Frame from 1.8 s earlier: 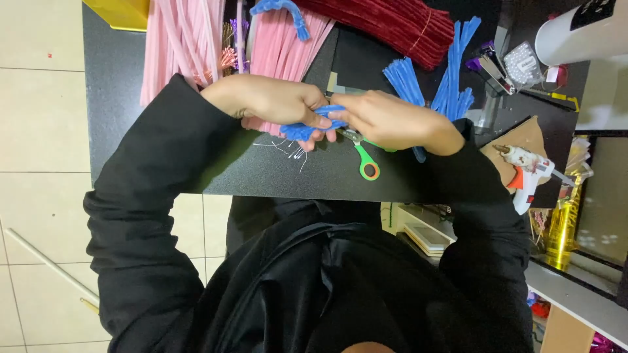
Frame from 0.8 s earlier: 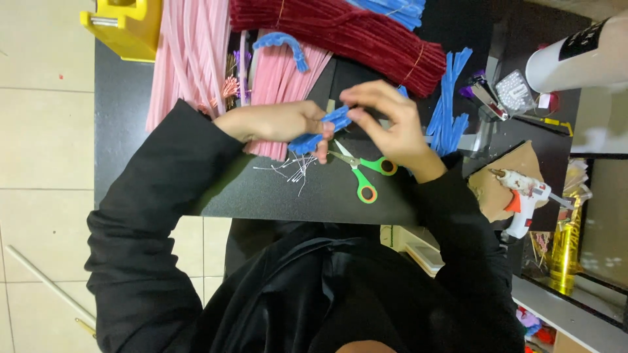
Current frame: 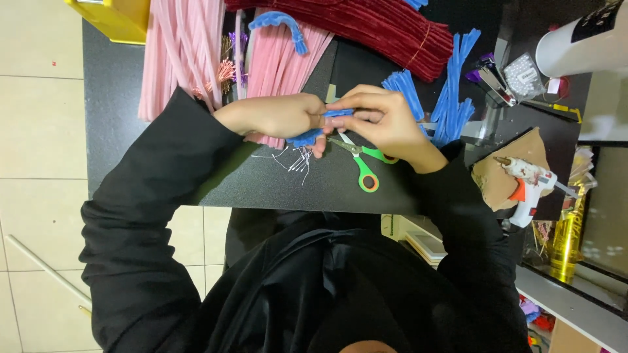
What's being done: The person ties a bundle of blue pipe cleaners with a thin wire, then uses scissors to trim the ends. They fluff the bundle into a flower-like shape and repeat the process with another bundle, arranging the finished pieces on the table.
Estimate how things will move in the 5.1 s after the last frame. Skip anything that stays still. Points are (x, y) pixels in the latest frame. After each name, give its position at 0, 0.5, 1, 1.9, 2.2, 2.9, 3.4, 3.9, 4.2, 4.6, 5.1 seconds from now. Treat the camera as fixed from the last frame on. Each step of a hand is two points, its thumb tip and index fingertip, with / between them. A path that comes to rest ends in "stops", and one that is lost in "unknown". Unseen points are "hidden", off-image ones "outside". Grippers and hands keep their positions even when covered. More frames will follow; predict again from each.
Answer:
fan-shaped blue pipe cleaner bundle: (318, 127) (317, 141) (315, 135) (319, 99) (317, 99) (318, 97) (334, 76) (338, 76) (334, 82) (320, 103) (315, 103)
left hand: (321, 118)/(318, 143) (335, 132)/(328, 155) (324, 125)/(313, 142) (336, 127)/(347, 69) (335, 105)/(343, 75) (329, 124)/(337, 79) (323, 98)/(319, 55) (323, 102)/(316, 39) (323, 108)/(324, 47) (335, 125)/(346, 83) (330, 126)/(336, 98)
right hand: (334, 120)/(330, 107) (338, 121)/(335, 120) (335, 122)/(333, 119) (344, 111)/(348, 102) (342, 110)/(348, 100) (342, 105)/(347, 97) (358, 93)/(362, 84) (363, 90)/(367, 82) (359, 94)/(363, 85) (341, 109)/(348, 100) (337, 117)/(345, 108)

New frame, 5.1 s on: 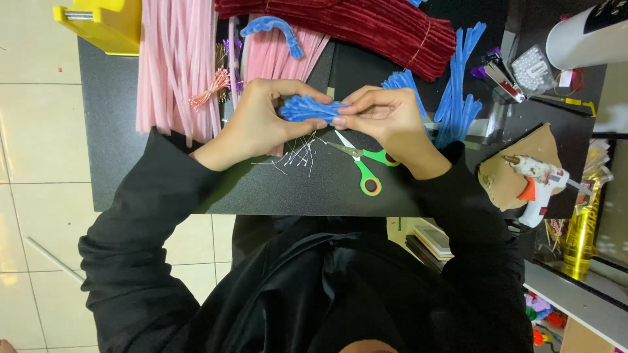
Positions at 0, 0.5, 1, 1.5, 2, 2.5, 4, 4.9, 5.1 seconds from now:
fan-shaped blue pipe cleaner bundle: (311, 110) (331, 82) (328, 83) (324, 93) (320, 108) (319, 107) (316, 143) (311, 146) (310, 145)
left hand: (326, 135)/(331, 105) (321, 105)/(314, 86) (317, 107)/(308, 71) (319, 130)/(317, 49) (308, 126)/(319, 94) (307, 129)/(321, 95) (311, 149)/(296, 169) (318, 149)/(298, 171) (319, 149)/(298, 169)
right hand: (334, 123)/(342, 113) (355, 94)/(360, 86) (353, 94)/(352, 83) (350, 99)/(350, 90) (346, 106)/(345, 98) (345, 108)/(345, 97) (328, 129)/(325, 132) (326, 134)/(320, 130) (319, 140)/(316, 129)

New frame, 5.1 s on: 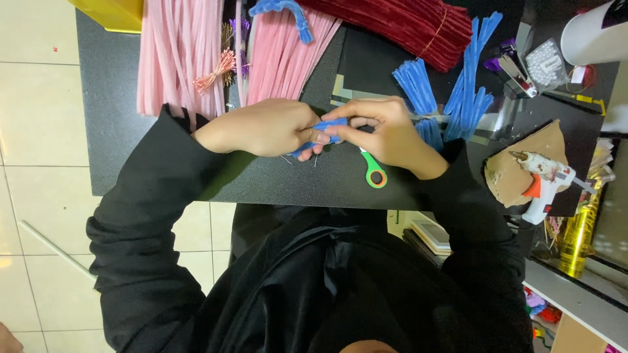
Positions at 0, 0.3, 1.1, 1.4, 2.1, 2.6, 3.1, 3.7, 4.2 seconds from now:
fan-shaped blue pipe cleaner bundle: (319, 133) (317, 135) (315, 148) (315, 149) (317, 150) (331, 144) (357, 157) (338, 132) (349, 136)
left hand: (328, 138)/(305, 159) (331, 131)/(311, 156) (336, 135)/(326, 161) (337, 142)/(328, 159) (329, 146)/(311, 170) (326, 151)/(308, 167) (332, 170)/(329, 168) (349, 130)/(338, 160) (330, 139)/(323, 151)
right hand: (328, 129)/(326, 117) (328, 124)/(323, 121) (342, 124)/(336, 124) (338, 123)/(335, 128) (346, 138)/(348, 133) (352, 136)/(359, 145) (353, 137)/(354, 134) (369, 138)/(358, 133) (353, 127)/(352, 132)

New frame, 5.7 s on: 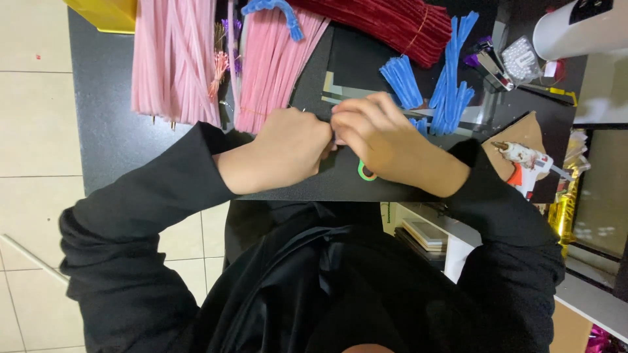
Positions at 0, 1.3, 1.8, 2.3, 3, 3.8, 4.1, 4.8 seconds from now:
fan-shaped blue pipe cleaner bundle: hidden hidden (326, 134) (319, 141) (320, 141) (321, 125) (341, 71) (343, 82)
left hand: (319, 147)/(311, 150) (310, 144)/(305, 151) (319, 139)/(312, 147) (321, 150)/(312, 154) (323, 149)/(312, 156) (323, 137)/(327, 128) (337, 106)/(344, 69) (336, 106)/(337, 83)
right hand: (334, 128)/(340, 132) (333, 136)/(332, 134) (338, 136)/(335, 132) (330, 146)/(331, 136) (339, 144)/(335, 142) (339, 128)/(335, 127) (356, 101)/(355, 102) (339, 100)/(347, 99)

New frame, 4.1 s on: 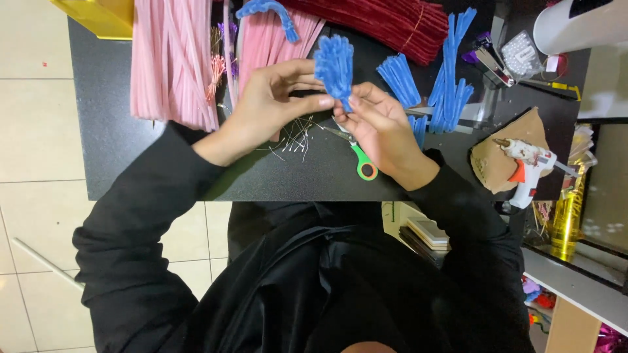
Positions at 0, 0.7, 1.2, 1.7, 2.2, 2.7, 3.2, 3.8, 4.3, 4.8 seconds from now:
fan-shaped blue pipe cleaner bundle: (335, 71) (337, 82) (337, 83) (339, 85) (318, 86) (315, 112) (320, 122) (325, 112) (316, 118) (329, 132)
left hand: (330, 106)/(337, 68) (331, 105)/(331, 82) (337, 105)/(335, 90) (335, 107)/(329, 91) (335, 97)/(335, 82) (328, 112)/(337, 114) (329, 120)/(320, 140) (320, 119)/(311, 133) (325, 114)/(317, 137) (330, 130)/(322, 155)
right hand: (351, 101)/(350, 101) (334, 99)/(342, 99) (334, 104)/(342, 103) (335, 108)/(348, 106) (341, 96)/(338, 95) (336, 114)/(339, 105) (331, 119)/(333, 104) (342, 108)/(343, 106) (335, 115)/(333, 114) (336, 138)/(338, 145)

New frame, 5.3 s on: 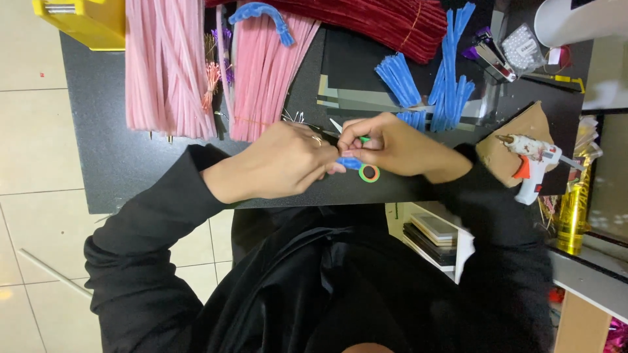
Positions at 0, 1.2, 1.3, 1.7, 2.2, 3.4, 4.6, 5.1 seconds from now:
fan-shaped blue pipe cleaner bundle: (342, 162) (315, 149) (314, 154) (308, 161) (313, 126) (319, 123) (326, 91) (317, 101)
left hand: (340, 164)/(324, 171) (334, 152)/(334, 168) (336, 155)/(335, 170) (334, 157)/(334, 170) (331, 135)/(336, 119) (336, 134)/(337, 114) (343, 118)/(343, 100) (342, 120)/(341, 103)
right hand: (349, 154)/(348, 162) (341, 155)/(328, 143) (339, 154)/(330, 148) (333, 155)/(333, 156) (339, 126)/(340, 127) (340, 129)/(341, 118) (344, 118)/(360, 104) (343, 117)/(349, 107)

